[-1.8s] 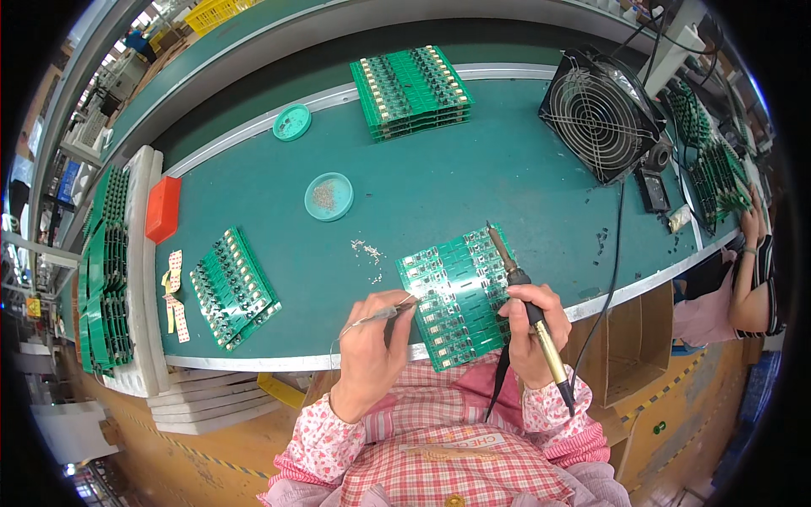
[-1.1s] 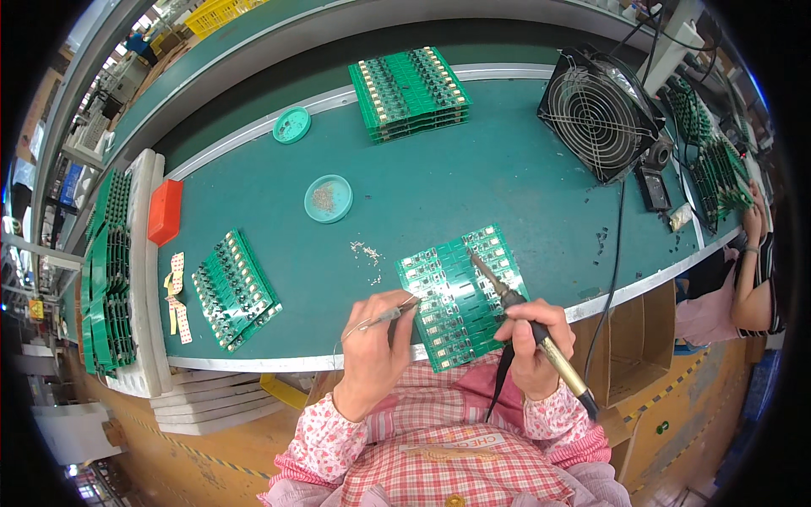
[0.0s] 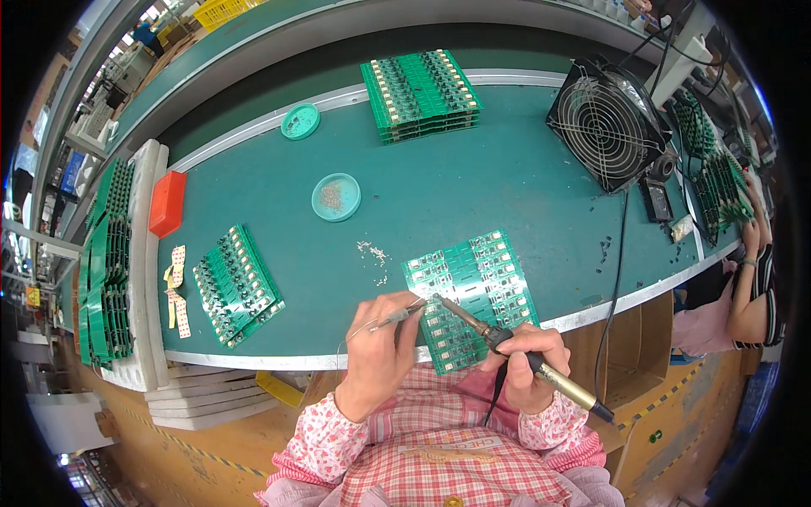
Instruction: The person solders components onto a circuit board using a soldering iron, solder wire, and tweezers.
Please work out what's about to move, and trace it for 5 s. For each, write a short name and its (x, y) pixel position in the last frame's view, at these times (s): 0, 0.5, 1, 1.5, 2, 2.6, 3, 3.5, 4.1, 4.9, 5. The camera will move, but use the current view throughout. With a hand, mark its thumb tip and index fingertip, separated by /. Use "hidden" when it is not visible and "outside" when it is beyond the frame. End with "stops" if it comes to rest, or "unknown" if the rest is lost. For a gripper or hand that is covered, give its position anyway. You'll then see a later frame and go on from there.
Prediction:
soldering iron: (518, 351) (509, 344) (506, 354) (505, 314) (505, 289) (510, 294) stops
metal tweezers: hidden (397, 318) (399, 318) (400, 317) (343, 290) (349, 289) (348, 289) (351, 289) (354, 287) (364, 289) (365, 294)
solder wire: hidden (356, 332) (357, 332) (357, 331) (327, 299) (333, 299) (332, 298) (333, 299) (334, 297) (339, 301) (340, 306)
right hand: (503, 352)/(502, 345) (485, 339)/(486, 334) (478, 350)/(481, 344) (477, 337)/(487, 308) (468, 318)/(489, 275) (476, 315)/(497, 281) unknown

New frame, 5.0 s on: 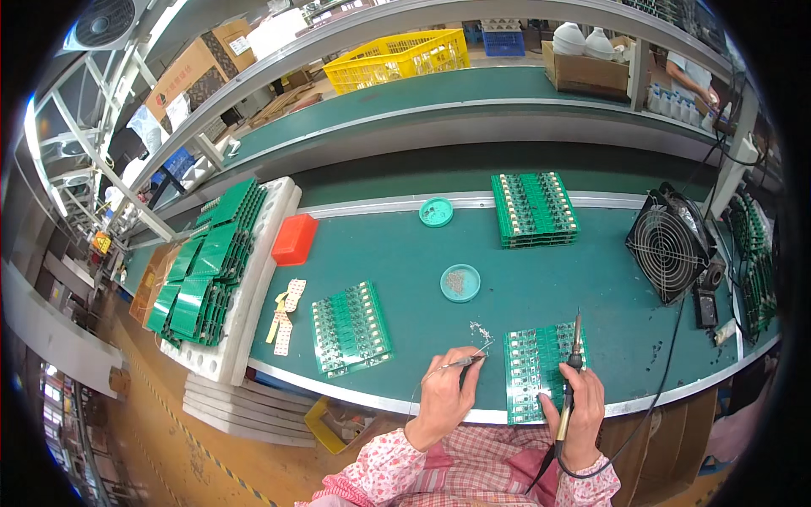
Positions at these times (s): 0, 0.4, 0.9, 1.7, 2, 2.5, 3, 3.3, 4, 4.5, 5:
soldering iron: (572, 382) (583, 384) (588, 400) (586, 402) (587, 404) (574, 416) (574, 416) (569, 413) (561, 418) (585, 416) (565, 391)
metal tweezers: (464, 361) (463, 377) (476, 385) (480, 375) (481, 375) (483, 376) (484, 376) (485, 375) (485, 375) (485, 375) (473, 386)
solder wire: (441, 366) (445, 376) (450, 387) (454, 379) (454, 379) (453, 379) (454, 379) (453, 379) (454, 379) (453, 379) hidden
left hand: (477, 364)/(478, 356) (484, 379)/(486, 372) (494, 389)/(497, 379) (494, 381)/(501, 369) (496, 379)/(502, 369) (496, 380)/(502, 368) (497, 378)/(501, 369) (498, 378)/(502, 369) (499, 378)/(503, 369) (499, 377)/(503, 370) (500, 398)/(511, 382)
right hand: (542, 398)/(566, 367) (555, 392)/(578, 366) (571, 398)/(582, 387) (569, 399)/(581, 388) (570, 403)/(580, 390) (559, 419)/(565, 405) (557, 411)/(559, 403) (552, 405)/(554, 399) (540, 411)/(545, 403) (575, 411)/(571, 406) (543, 399)/(548, 385)

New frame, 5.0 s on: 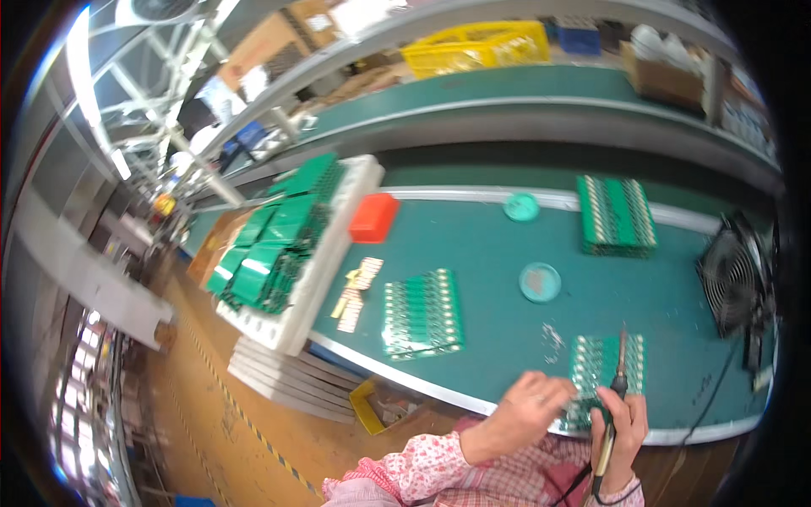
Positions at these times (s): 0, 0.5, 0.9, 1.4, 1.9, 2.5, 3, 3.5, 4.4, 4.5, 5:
soldering iron: (615, 406) (617, 390) (645, 391) (647, 391) (646, 392) (647, 392) (647, 394) (646, 393) (626, 441) stops
metal tweezers: (528, 388) (514, 397) (489, 355) (488, 348) (505, 354) (506, 355) (529, 384) (533, 389) stops
solder wire: hidden hidden hidden (486, 346) (490, 354) (492, 356) (506, 381) stops
left hand: (552, 404)/(566, 389) (525, 409)/(538, 398) (506, 360)/(508, 352) (508, 355)/(506, 349) (520, 360)/(523, 353) (521, 361)/(523, 356) (545, 388)/(550, 381) stops
right hand: (593, 411)/(601, 397) (596, 403)/(603, 394) (629, 391)/(637, 381) (631, 390)/(639, 378) (631, 391)/(639, 378) (630, 392)/(639, 380) (633, 390)/(641, 381) (631, 390)/(642, 380) (616, 438)/(625, 429) stops

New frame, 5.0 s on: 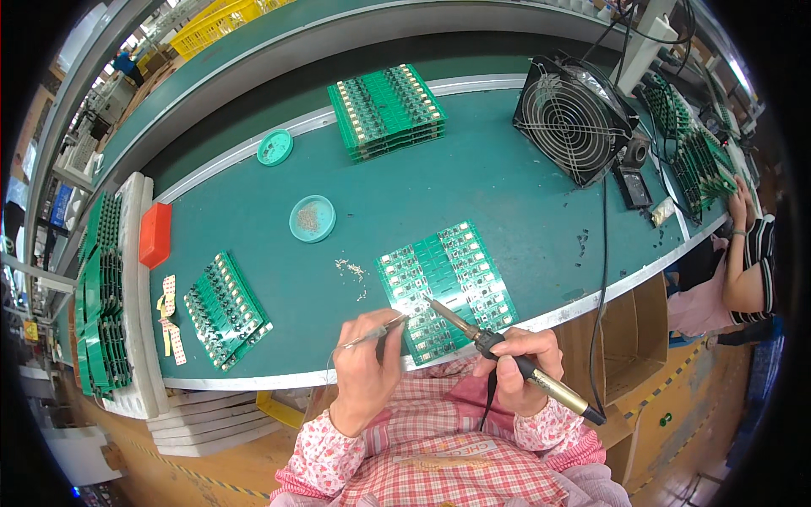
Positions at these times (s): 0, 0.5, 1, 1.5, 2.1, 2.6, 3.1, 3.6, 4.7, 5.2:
soldering iron: (511, 356) (496, 353) (488, 360) (470, 349) (447, 289) (457, 292) (486, 289) (488, 290) (497, 303) (494, 304)
metal tweezers: (375, 332) (376, 333) (378, 334) hidden hidden (324, 316) (317, 321) (328, 313) (360, 335) (369, 336)
solder wire: (343, 345) (343, 346) (343, 346) hidden hidden hidden (337, 297) (316, 320) (338, 342) (339, 345)
green circuit board panel: (446, 293) (446, 293) (446, 293) (446, 293) (441, 280) (437, 296) (434, 286) stops
right hand: (494, 360)/(501, 345) (468, 348)/(473, 341) (460, 360)/(466, 352) (452, 334)/(454, 318) (424, 322)/(434, 286) (435, 306)/(447, 274) (464, 302)/(473, 273) (465, 305)/(473, 278) (477, 304)/(484, 290) (477, 304)/(482, 291)

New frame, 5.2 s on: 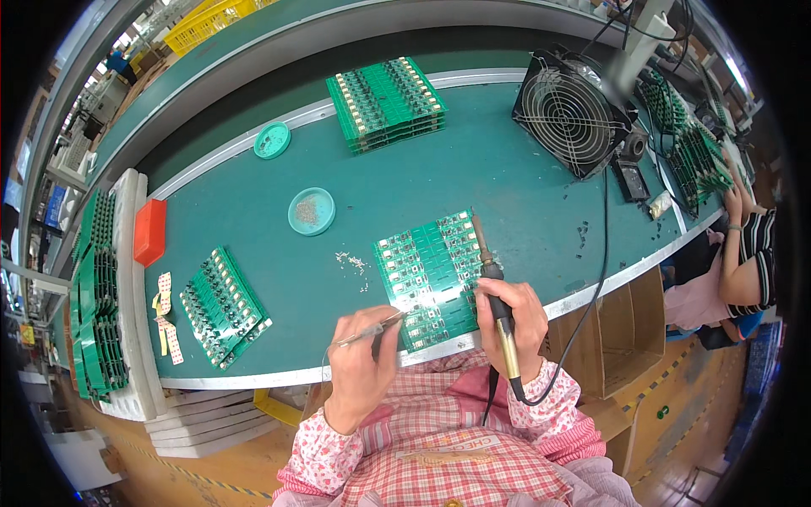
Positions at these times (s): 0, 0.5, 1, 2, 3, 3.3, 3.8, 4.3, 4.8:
soldering iron: (498, 297) (484, 330) (521, 357) (501, 352) (503, 352) (487, 316) (480, 284) (490, 288) (491, 289)
metal tweezers: (371, 330) (337, 332) (376, 328) (379, 330) (380, 330) (381, 328) (319, 309) (331, 306) (331, 307)
solder wire: (341, 340) (341, 340) (341, 341) (343, 340) (342, 340) (342, 338) (323, 309) stops
green circuit board panel: (433, 280) (441, 282) (441, 282) (441, 282) (441, 282) (440, 281) (436, 262) stops
left hand: (392, 327)/(391, 315) (364, 329)/(368, 321) (393, 325)/(395, 314) (396, 327)/(396, 314) (396, 326)/(398, 314) (396, 327)/(396, 314) (345, 307)/(341, 300) stops
right hand: (480, 296)/(487, 283) (462, 327)/(474, 311) (504, 360)/(509, 345) (479, 346)/(482, 341) (478, 349)/(479, 343) (463, 333)/(469, 300) (455, 305)/(461, 264) (466, 305)/(475, 269) (468, 304)/(476, 270)

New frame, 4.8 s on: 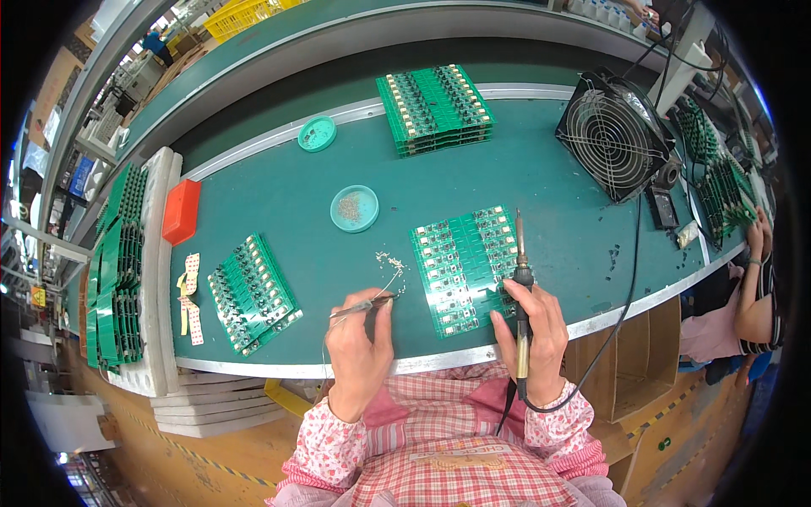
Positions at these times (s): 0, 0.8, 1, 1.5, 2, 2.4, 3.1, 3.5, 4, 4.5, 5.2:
soldering iron: (522, 302) (528, 303) (528, 302) (536, 306) (553, 357) (542, 360) (530, 355) (521, 354) (516, 357) (516, 359) (511, 308)
metal tweezers: (364, 305) (402, 323) (406, 322) (409, 322) (412, 323) (411, 324) (413, 324) (414, 323) (414, 322) (414, 322) (381, 316)
solder wire: (352, 312) (370, 331) (373, 330) (374, 332) (375, 332) (376, 332) (375, 333) (376, 332) (376, 332) (376, 332) (369, 321)
left hand: (383, 305)/(380, 298) (422, 323)/(423, 313) (424, 322)/(427, 312) (427, 323)/(430, 311) (427, 321)/(430, 310) (427, 323)/(431, 310) (427, 323)/(431, 310) (428, 323)/(432, 311) (428, 322)/(431, 309) (428, 321)/(432, 308) (404, 316)/(404, 306)
right hand: (498, 314)/(511, 282) (499, 317)/(517, 286) (498, 317)/(515, 286) (506, 320)/(523, 292) (538, 351)/(540, 341) (523, 363)/(529, 349) (506, 347)/(506, 340) (496, 346)/(497, 339) (490, 356)/(493, 348) (490, 353)/(493, 346) (492, 320)/(498, 287)

